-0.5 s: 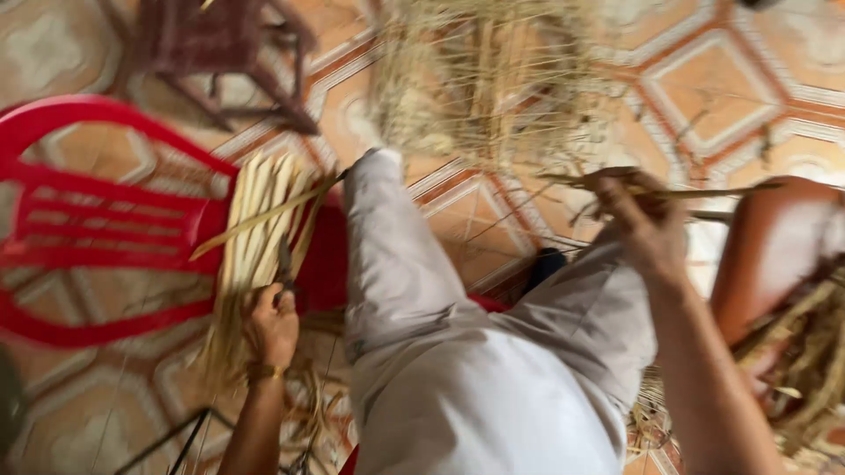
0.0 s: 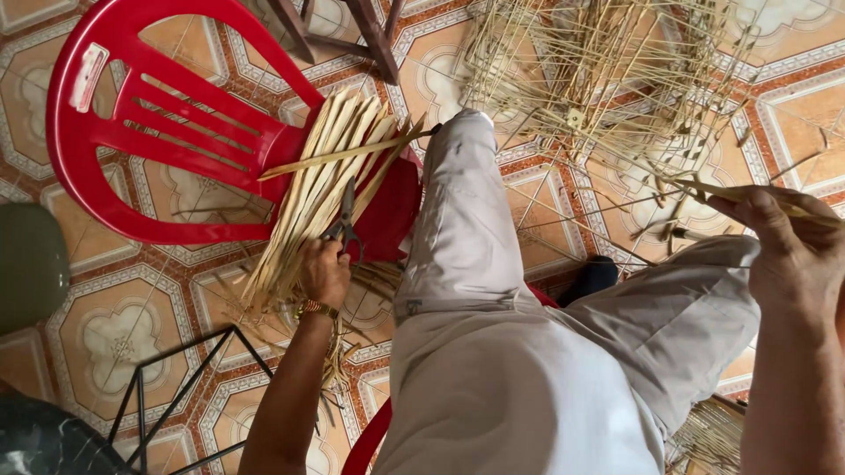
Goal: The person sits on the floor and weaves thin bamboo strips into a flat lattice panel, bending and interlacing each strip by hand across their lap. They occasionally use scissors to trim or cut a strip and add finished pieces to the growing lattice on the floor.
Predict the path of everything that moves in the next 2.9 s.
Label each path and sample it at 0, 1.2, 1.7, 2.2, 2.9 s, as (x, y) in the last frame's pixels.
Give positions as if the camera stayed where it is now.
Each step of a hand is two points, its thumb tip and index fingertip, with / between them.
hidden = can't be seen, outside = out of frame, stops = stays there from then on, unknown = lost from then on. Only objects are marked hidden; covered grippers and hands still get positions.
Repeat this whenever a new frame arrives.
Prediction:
black-handled scissors: (345, 224) (630, 273) (628, 264) (281, 252) (316, 265)
dried brown plant strip: (772, 203) (835, 213) (836, 219) outside hidden
left hand: (347, 255)/(341, 250) (622, 301)/(639, 302) (630, 294)/(639, 291) (298, 261)/(286, 252) (330, 287)/(311, 274)
right hand: (754, 201)/(743, 202) (742, 204)/(729, 206) (753, 206)/(740, 201) outside (655, 222)/(691, 162)

